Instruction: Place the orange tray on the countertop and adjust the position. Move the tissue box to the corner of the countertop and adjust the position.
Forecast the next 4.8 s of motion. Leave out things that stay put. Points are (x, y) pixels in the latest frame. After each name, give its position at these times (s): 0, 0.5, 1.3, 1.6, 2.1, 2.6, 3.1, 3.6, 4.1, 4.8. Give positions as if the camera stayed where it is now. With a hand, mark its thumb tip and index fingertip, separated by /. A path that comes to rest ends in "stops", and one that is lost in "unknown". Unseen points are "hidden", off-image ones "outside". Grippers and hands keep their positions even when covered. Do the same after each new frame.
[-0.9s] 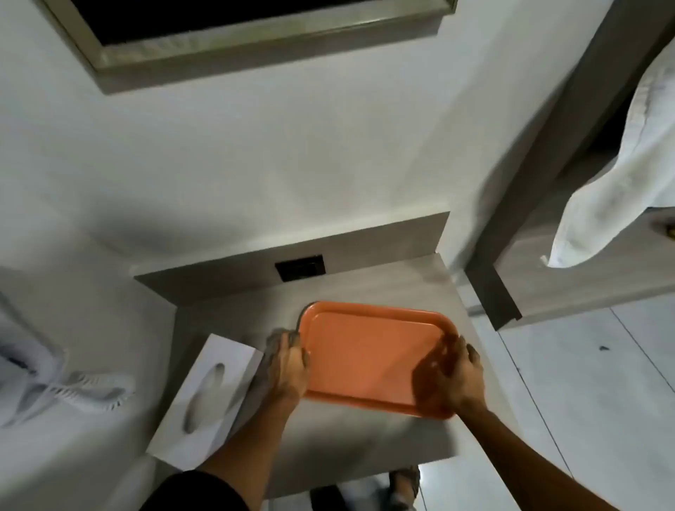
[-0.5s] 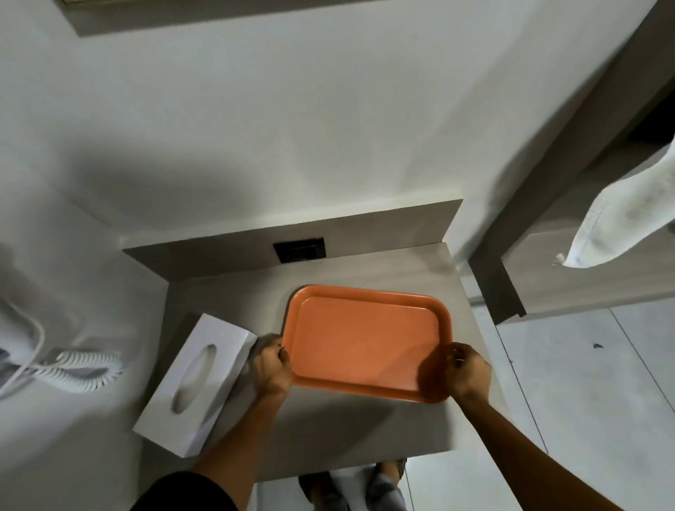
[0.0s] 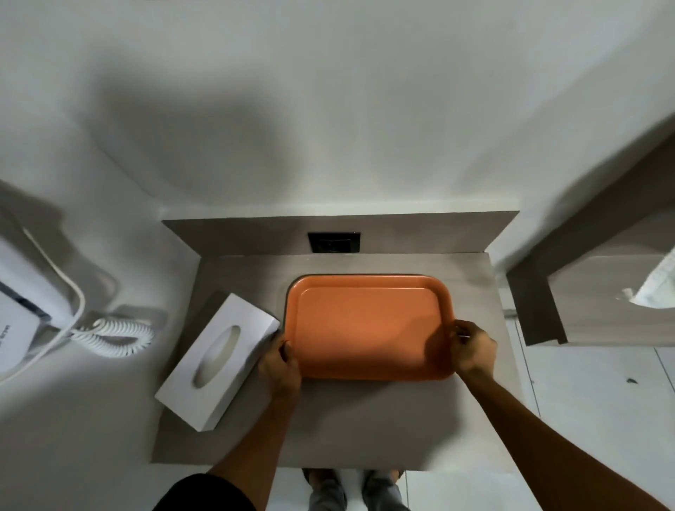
orange tray: (369, 327) (371, 324) (367, 311) (365, 299) stops
white tissue box: (216, 360) (216, 360) (216, 360) (216, 360) (216, 360) (216, 360) (215, 353) (215, 299) stops
left hand: (286, 346)/(284, 341) (335, 369)/(300, 352) (349, 400)/(335, 360) (347, 382)/(333, 343) (327, 371)/(311, 337) (245, 386)/(195, 341) (240, 375)/(197, 337) (244, 311)/(193, 289) (247, 307)/(198, 288) (239, 344)/(213, 322)
right hand: (457, 335)/(455, 326) (404, 386)/(414, 343) (390, 399)/(397, 359) (388, 382)/(394, 343) (364, 397)/(369, 351) (280, 426)/(281, 379) (270, 418)/(272, 372) (270, 418)/(271, 371) (269, 416)/(271, 370) (241, 320)/(241, 284)

